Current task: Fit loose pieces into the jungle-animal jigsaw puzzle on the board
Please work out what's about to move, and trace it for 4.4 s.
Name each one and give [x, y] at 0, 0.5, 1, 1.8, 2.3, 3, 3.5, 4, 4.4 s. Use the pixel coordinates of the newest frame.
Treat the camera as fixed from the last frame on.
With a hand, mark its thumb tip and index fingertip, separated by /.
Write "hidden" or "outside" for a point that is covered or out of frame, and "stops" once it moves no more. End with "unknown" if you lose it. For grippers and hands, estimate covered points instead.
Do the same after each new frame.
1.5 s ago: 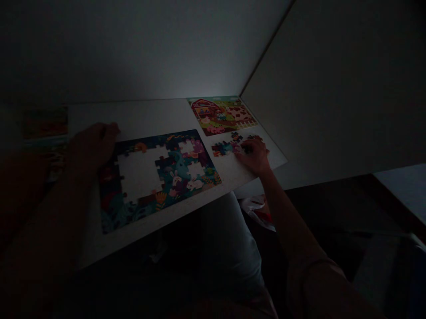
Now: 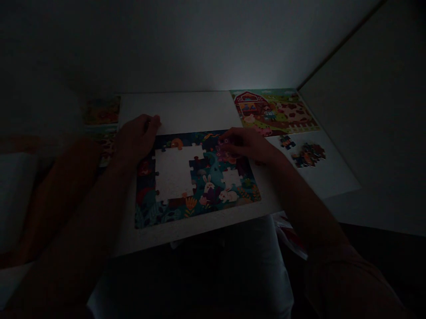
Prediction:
reddish-brown puzzle piece: hidden hidden hidden [312, 155] [311, 153] [314, 154] [330, 149] [192, 149] [201, 159]
right hand: [223, 149]/[221, 144] [223, 149]/[225, 146] [222, 147]/[226, 133] [299, 164]/[313, 158] [306, 152]/[317, 149] [305, 154]/[320, 154] [314, 152]/[327, 142] [181, 171]/[182, 138] [198, 179]/[197, 147]

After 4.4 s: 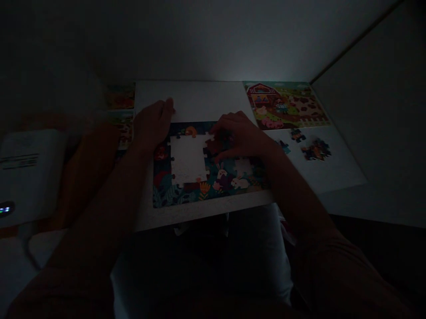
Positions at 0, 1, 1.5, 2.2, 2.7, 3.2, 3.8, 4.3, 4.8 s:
reddish-brown puzzle piece: [214, 146] [213, 150] [213, 150] [213, 150] [213, 150] [213, 150] [213, 150] [213, 150] [204, 156]
teal puzzle piece: [284, 148] [281, 147] [299, 149] [247, 162] [246, 162] [242, 163] [242, 163] hidden hidden
right hand: [213, 165]/[210, 134] [278, 158]/[277, 141] [301, 158]/[305, 149] [250, 172]/[246, 158] [252, 172]/[246, 158] [243, 182]/[236, 168] [235, 188]/[232, 167] [223, 160]/[218, 142] [207, 164]/[207, 152]

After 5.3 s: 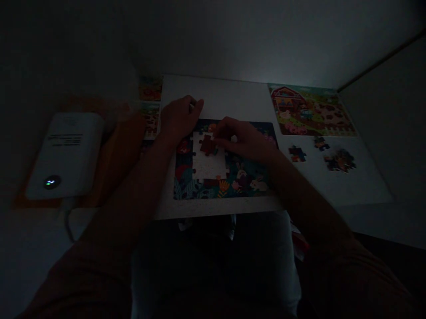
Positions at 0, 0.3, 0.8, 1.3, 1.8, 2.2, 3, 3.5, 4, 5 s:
reddish-brown puzzle piece: [208, 145] [205, 149] [209, 154] [211, 150] [211, 148] [210, 150] [203, 155] [203, 157] [202, 162] [201, 156]
right hand: [214, 144]/[212, 137] [208, 154]/[200, 139] [213, 151]/[202, 138] [213, 157]/[205, 143] [212, 155]/[214, 143] [211, 156]/[212, 144] [205, 160]/[197, 155] [209, 161]/[204, 149] [199, 173]/[201, 151] [207, 170]/[194, 162]

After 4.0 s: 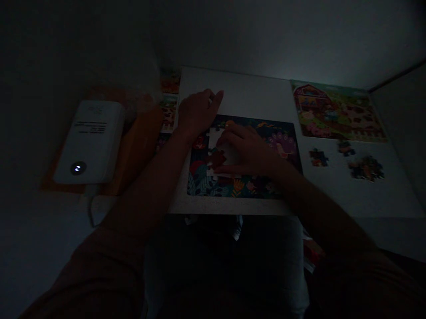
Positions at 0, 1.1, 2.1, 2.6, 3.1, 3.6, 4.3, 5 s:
reddish-brown puzzle piece: [216, 159] [217, 152] [218, 147] stops
dark teal and orange puzzle piece: hidden hidden hidden [371, 165] [375, 164] [370, 138] [219, 131] [219, 132]
left hand: [222, 92]/[215, 105] [222, 92]/[216, 105] [227, 84]/[220, 98] [223, 84]/[225, 98] [218, 87]/[215, 100] [216, 88]/[213, 100] [219, 81]/[220, 102] [215, 77]/[218, 100]
right hand: [214, 169]/[216, 147] [222, 167]/[209, 158] [377, 121]/[375, 114] [371, 179]/[382, 169] [363, 166]/[376, 164] [392, 142]/[393, 132] [222, 134]/[222, 128] [221, 151]/[210, 145]

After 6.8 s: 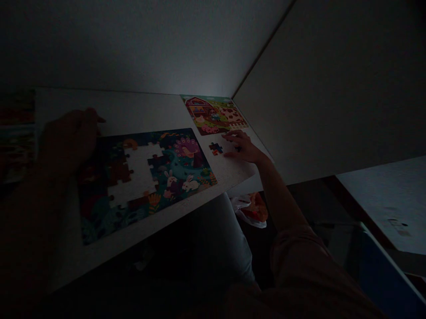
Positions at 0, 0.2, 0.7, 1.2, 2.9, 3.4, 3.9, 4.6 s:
navy and orange puzzle piece: [216, 149] [214, 149] [154, 164] [139, 173] stops
dark brown puzzle piece: hidden hidden hidden hidden [240, 147] [239, 148] [238, 149] [147, 140]
right hand: [223, 155]/[221, 139] [219, 155]/[217, 146] [163, 171]/[164, 154] [146, 178]/[148, 164] [236, 140]/[241, 136] [239, 143]/[242, 141] [232, 155]/[234, 146] [150, 154]/[132, 127]

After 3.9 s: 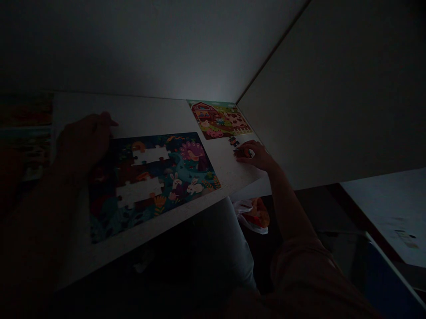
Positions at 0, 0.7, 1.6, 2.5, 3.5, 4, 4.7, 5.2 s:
dark brown puzzle piece: [242, 153] [157, 142] [146, 174] [154, 168] [144, 176] [147, 175] [144, 179] [127, 192]
right hand: [236, 159]/[238, 150] [159, 156]/[144, 130] [158, 177]/[132, 160] [151, 182]/[152, 158] [149, 185]/[140, 172] [152, 182]/[146, 168] [152, 186]/[140, 172] [139, 196]/[119, 190]

